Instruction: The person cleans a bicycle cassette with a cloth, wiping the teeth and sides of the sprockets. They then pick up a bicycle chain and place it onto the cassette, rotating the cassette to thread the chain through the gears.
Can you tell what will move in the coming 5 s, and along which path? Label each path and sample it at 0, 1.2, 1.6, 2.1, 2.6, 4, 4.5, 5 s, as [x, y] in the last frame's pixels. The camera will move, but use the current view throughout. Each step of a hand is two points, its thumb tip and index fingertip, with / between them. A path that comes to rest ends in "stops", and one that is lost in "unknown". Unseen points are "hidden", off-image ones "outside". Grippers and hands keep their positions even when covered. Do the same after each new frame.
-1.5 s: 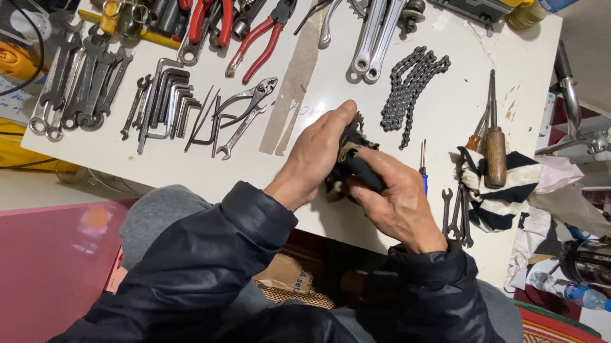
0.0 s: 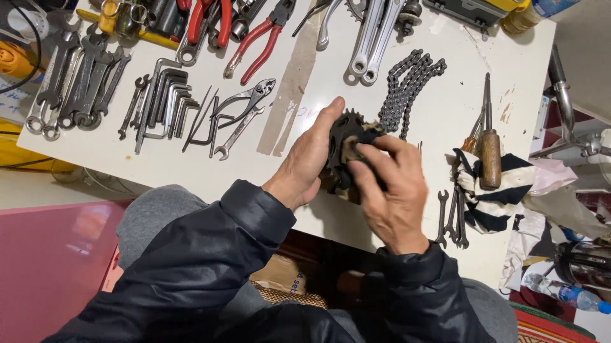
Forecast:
black bicycle cassette: [342, 148] [349, 154] [367, 144] [368, 157] [376, 168] [350, 147] [362, 166] [361, 167]
black and tan cloth: [363, 160] [362, 184] [372, 212] [371, 207] [386, 217] [408, 175] [424, 162] [431, 166]
left hand: [335, 101]/[340, 98] [352, 120]/[366, 119] [386, 166]/[380, 103] [386, 184]/[384, 116] [381, 215]/[399, 132] [339, 99]/[358, 104] [361, 111]/[386, 161] [362, 114]/[387, 169]
right hand: [355, 160]/[361, 146] [351, 183]/[347, 164] [382, 175]/[377, 166] [379, 183]/[376, 172] [384, 193]/[382, 181] [431, 159]/[433, 148] [448, 147]/[451, 146] [457, 147]/[465, 144]

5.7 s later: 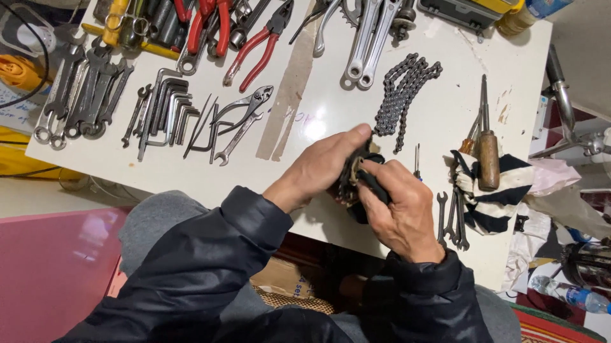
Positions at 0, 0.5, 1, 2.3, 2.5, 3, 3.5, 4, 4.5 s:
black bicycle cassette: [351, 167] [358, 160] [350, 158] [345, 167] [357, 159] [363, 149] [347, 146] [350, 154] [354, 154]
black and tan cloth: [367, 183] [380, 202] [368, 177] [360, 190] [366, 223] [392, 206] [408, 181] [398, 179] [398, 184]
left hand: [374, 123]/[374, 142] [365, 126]/[381, 116] [359, 128]/[376, 121] [361, 129]/[367, 138] [379, 163]/[378, 130] [378, 161]/[381, 118] [322, 102]/[370, 127] [331, 108]/[377, 141] [332, 111]/[377, 145]
right hand: [360, 180]/[356, 169] [386, 169]/[384, 155] [345, 190]/[355, 167] [345, 206]/[345, 177] [354, 213]/[351, 190] [395, 197]/[382, 172] [420, 160]/[410, 144] [397, 162]/[404, 155] [396, 160]/[404, 157]

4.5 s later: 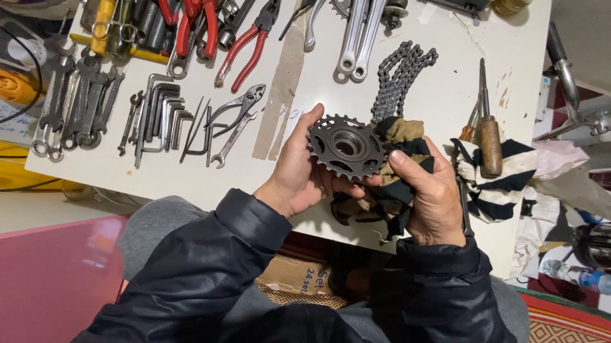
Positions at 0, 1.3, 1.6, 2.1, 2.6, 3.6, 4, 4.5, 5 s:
black bicycle cassette: [347, 148] [340, 140] [348, 147] [367, 156] [363, 186] [353, 161] [357, 162] [352, 159] [358, 158]
black and tan cloth: [393, 176] [395, 148] [391, 157] [390, 211] [398, 240] [397, 207] [383, 193] [382, 192] [373, 194]
left hand: [321, 105]/[371, 137] [317, 107]/[356, 136] [331, 111]/[364, 138] [343, 125]/[367, 152] [341, 145]/[382, 184] [341, 124]/[380, 155] [349, 130]/[383, 153] [335, 121]/[379, 142] [344, 134]/[372, 130]
right hand: [390, 152]/[398, 147] [365, 173]/[379, 147] [371, 173]/[380, 155] [401, 163]/[405, 150] [400, 185]/[397, 173] [380, 201]/[381, 190] [364, 188]/[364, 174] [375, 176]/[378, 162] [367, 182]/[368, 178]

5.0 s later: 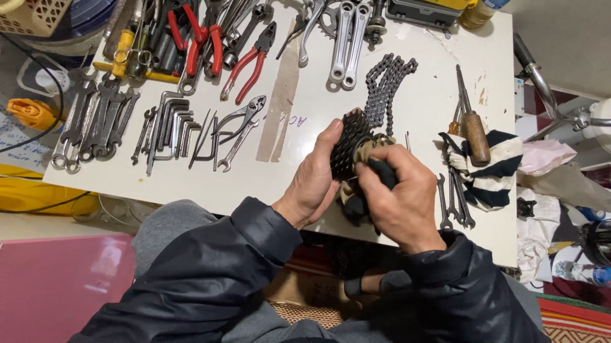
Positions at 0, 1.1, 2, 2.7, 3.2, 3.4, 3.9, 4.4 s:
black bicycle cassette: [351, 145] [347, 148] [349, 155] [348, 158] [346, 151] [344, 160] [345, 153] [347, 155]
black and tan cloth: [368, 176] [389, 176] [379, 174] [378, 164] [362, 184] [367, 180] [359, 192] [363, 184]
left hand: [336, 119]/[362, 123] [329, 117]/[365, 130] [335, 127]/[365, 137] [336, 130]/[360, 139] [334, 125]/[360, 133] [337, 131]/[353, 140] [338, 122]/[346, 124] [334, 124]/[339, 125]
right hand: [361, 166]/[362, 161] [378, 165]/[380, 137] [371, 165]/[370, 159] [369, 165]/[365, 164] [357, 171]/[356, 166] [365, 172]/[361, 171] [355, 176]/[354, 171] [356, 178]/[357, 170]

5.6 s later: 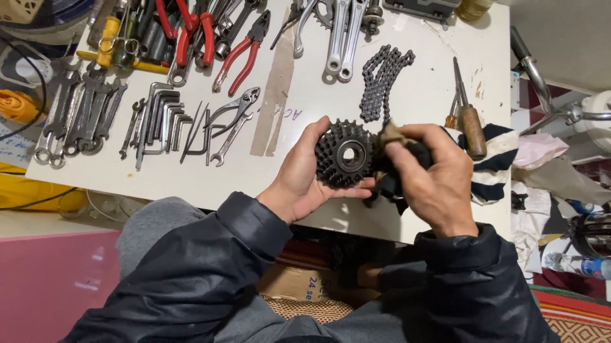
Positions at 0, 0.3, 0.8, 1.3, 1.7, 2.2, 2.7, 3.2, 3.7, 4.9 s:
black bicycle cassette: [345, 153] [340, 153] [346, 152] [347, 152] [344, 150] [338, 142] [334, 139] [334, 141] [361, 163] [340, 151]
black and tan cloth: [396, 160] [367, 168] [386, 160] [372, 155] [359, 165] [398, 157] [385, 164] stops
left hand: [328, 118]/[363, 145] [325, 118]/[360, 139] [323, 114]/[358, 136] [331, 116]/[366, 135] [327, 116]/[342, 122] [307, 111]/[350, 127] [301, 114]/[338, 116] [306, 111]/[354, 122] [341, 122]/[376, 132] [336, 150]/[326, 140]
right hand: [389, 145]/[390, 131] [353, 163]/[357, 154] [381, 138]/[388, 128] [366, 141]/[369, 135] [358, 153]/[357, 145] [422, 127]/[426, 121] [398, 140]/[402, 133] [353, 175]/[386, 106] [339, 200]/[360, 128] [407, 110]/[410, 106]

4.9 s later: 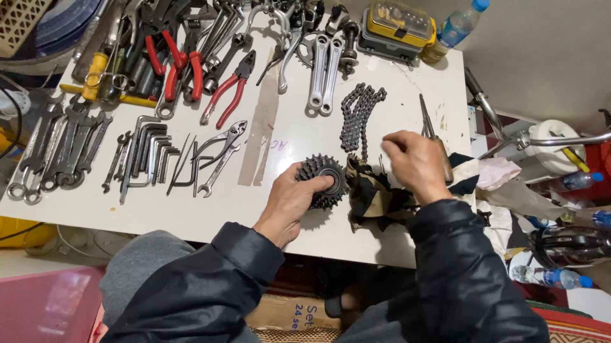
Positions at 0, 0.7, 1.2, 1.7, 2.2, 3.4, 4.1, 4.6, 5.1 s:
black bicycle cassette: [322, 181] [324, 188] [342, 203] [330, 200] [324, 189] [296, 202] [299, 197] [289, 198] [289, 198]
bicycle chain: [359, 115] [358, 115] [348, 120] [345, 122] [339, 121] [349, 122] [351, 118] [324, 117] [322, 121]
left hand: [319, 181]/[308, 171] [328, 186]/[311, 173] [359, 203]/[340, 180] [340, 199]/[322, 171] [327, 192]/[307, 166] [305, 204]/[293, 176] [306, 208]/[307, 163] [280, 176]/[281, 179] [251, 165]/[252, 188]
right hand: [380, 143]/[382, 139] [371, 157]/[375, 153] [343, 158]/[339, 148] [342, 157]/[336, 147] [335, 151]/[330, 142] [304, 186]/[299, 195] [307, 182]/[301, 182] [305, 185]/[295, 161] [361, 125]/[348, 106]

